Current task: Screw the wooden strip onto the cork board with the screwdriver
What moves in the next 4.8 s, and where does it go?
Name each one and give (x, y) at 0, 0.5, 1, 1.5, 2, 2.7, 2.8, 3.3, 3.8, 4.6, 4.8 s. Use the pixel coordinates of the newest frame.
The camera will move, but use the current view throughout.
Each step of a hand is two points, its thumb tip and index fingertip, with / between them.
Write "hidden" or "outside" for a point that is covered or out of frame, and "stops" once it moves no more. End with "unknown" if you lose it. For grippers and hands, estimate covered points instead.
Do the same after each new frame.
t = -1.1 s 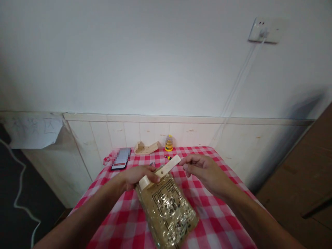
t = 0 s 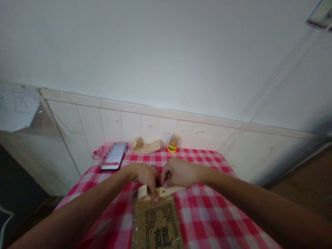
plastic-wrapped printed cork board: (157, 227) (156, 225) (156, 226) (157, 228) (158, 230) (159, 246) (159, 244) (159, 235) (160, 238) (159, 242) (159, 241)
curved wooden strip: (161, 192) (160, 193) (161, 193) (162, 193) (162, 193) (166, 193) (167, 192) (169, 190) stops
yellow and black screwdriver: (173, 162) (173, 162) (173, 162) (173, 162) (173, 162) (173, 162) (173, 162) (176, 162) (178, 159) (174, 174) (173, 176)
left hand: (155, 203)/(159, 197) (154, 203)/(161, 195) (155, 204)/(161, 195) (155, 204)/(161, 195) (151, 190)/(158, 186) (156, 193)/(162, 182) (157, 191)/(162, 181) (164, 188)/(165, 180) (164, 189)/(166, 185) stops
right hand: (166, 187)/(161, 188) (166, 188)/(161, 193) (167, 189)/(161, 194) (167, 189)/(161, 193) (166, 192)/(161, 193) (171, 164)/(167, 166) (178, 156)/(173, 158) (180, 166)/(179, 164) (178, 159)/(179, 149) (177, 173)/(178, 159) (177, 174)/(177, 158)

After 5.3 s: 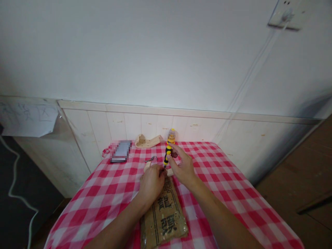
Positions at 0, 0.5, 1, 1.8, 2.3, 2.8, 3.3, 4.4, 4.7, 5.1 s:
curved wooden strip: (169, 172) (169, 172) (169, 173) (168, 173) (162, 167) (147, 169) stops

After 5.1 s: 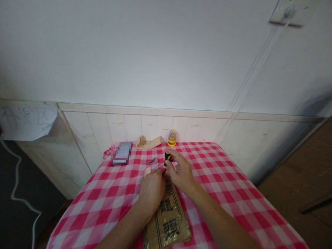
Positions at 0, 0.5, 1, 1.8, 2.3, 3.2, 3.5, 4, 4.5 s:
curved wooden strip: (148, 172) (148, 171) (148, 172) (148, 170) (147, 170) (161, 172) stops

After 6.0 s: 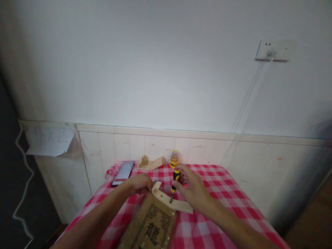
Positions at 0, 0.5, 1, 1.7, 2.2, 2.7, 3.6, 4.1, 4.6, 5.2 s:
plastic-wrapped printed cork board: (149, 227) (149, 214) (149, 209) (152, 200) (159, 187) (158, 192) (153, 214) (156, 208) stops
curved wooden strip: (169, 201) (173, 201) (173, 201) (172, 201) (168, 197) (171, 202) (176, 208) (177, 211) stops
yellow and black screwdriver: (175, 181) (173, 181) (173, 181) (175, 183) (180, 177) (185, 172) (185, 201) (185, 185) (186, 187) (182, 192)
dark metal screw: (171, 201) (170, 194) (169, 191) (170, 193) (171, 197) (172, 200) (176, 206) (177, 210) stops
left hand: (154, 191)/(150, 190) (156, 186)/(160, 188) (165, 187)/(166, 184) (164, 185)/(164, 191) (161, 186)/(167, 184) (161, 188)/(166, 182) (158, 204)/(155, 197) (154, 178)/(154, 181) (155, 182)/(158, 186) (165, 179)/(166, 180)
right hand: (175, 181)/(173, 172) (172, 180)/(171, 174) (174, 182)/(171, 172) (179, 189)/(177, 174) unknown

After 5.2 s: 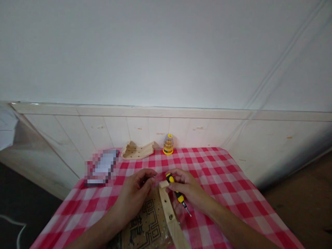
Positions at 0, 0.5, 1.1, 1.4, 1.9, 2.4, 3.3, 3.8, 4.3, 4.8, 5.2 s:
plastic-wrapped printed cork board: (142, 227) (142, 233) (139, 234) (139, 233) (141, 226) (143, 224) (143, 226) (143, 225) (142, 225) (142, 227) (142, 228)
yellow and black screwdriver: (177, 192) (181, 181) (185, 183) (178, 189) (177, 194) (179, 192) (177, 196) stops
dark metal screw: hidden (159, 192) (172, 193) (167, 198) (165, 201) stops
left hand: (155, 177)/(156, 176) (158, 194)/(151, 191) (158, 187)/(157, 172) (164, 192)/(166, 181) (164, 190)/(167, 186) (164, 190)/(168, 187) (164, 190)/(168, 187) (163, 189)/(168, 190) (162, 190)/(170, 187) stops
right hand: (168, 186)/(166, 176) (169, 187)/(169, 185) (173, 195)/(172, 194) (169, 198)/(169, 197) (166, 203)/(166, 201) (167, 200)/(168, 198) (166, 202)/(167, 203) (165, 201)/(166, 203) (166, 201)/(167, 202) (167, 199)/(170, 203) (169, 200)/(170, 205)

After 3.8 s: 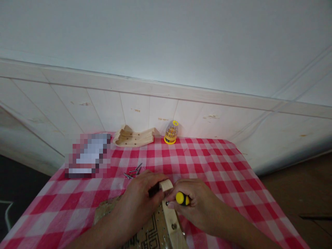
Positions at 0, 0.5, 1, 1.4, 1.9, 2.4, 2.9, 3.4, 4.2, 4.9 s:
plastic-wrapped printed cork board: (139, 235) (138, 234) (138, 236) (139, 237) (137, 240) outside outside outside (133, 248) (134, 247)
yellow and black screwdriver: (183, 199) (183, 198) (183, 198) (183, 201) (182, 200) (180, 197) (177, 194) stops
dark metal screw: (174, 226) (174, 226) (174, 226) (175, 225) (175, 225) (173, 222) (170, 221) (169, 220) (169, 218) (169, 217)
left hand: (166, 188)/(172, 189) (164, 189)/(173, 185) (163, 189)/(172, 189) (163, 190)/(173, 186) (163, 189)/(171, 189) (157, 190)/(161, 169) (167, 192)/(165, 192) (165, 190)/(162, 179) (165, 188)/(162, 187) (160, 188)/(160, 183)

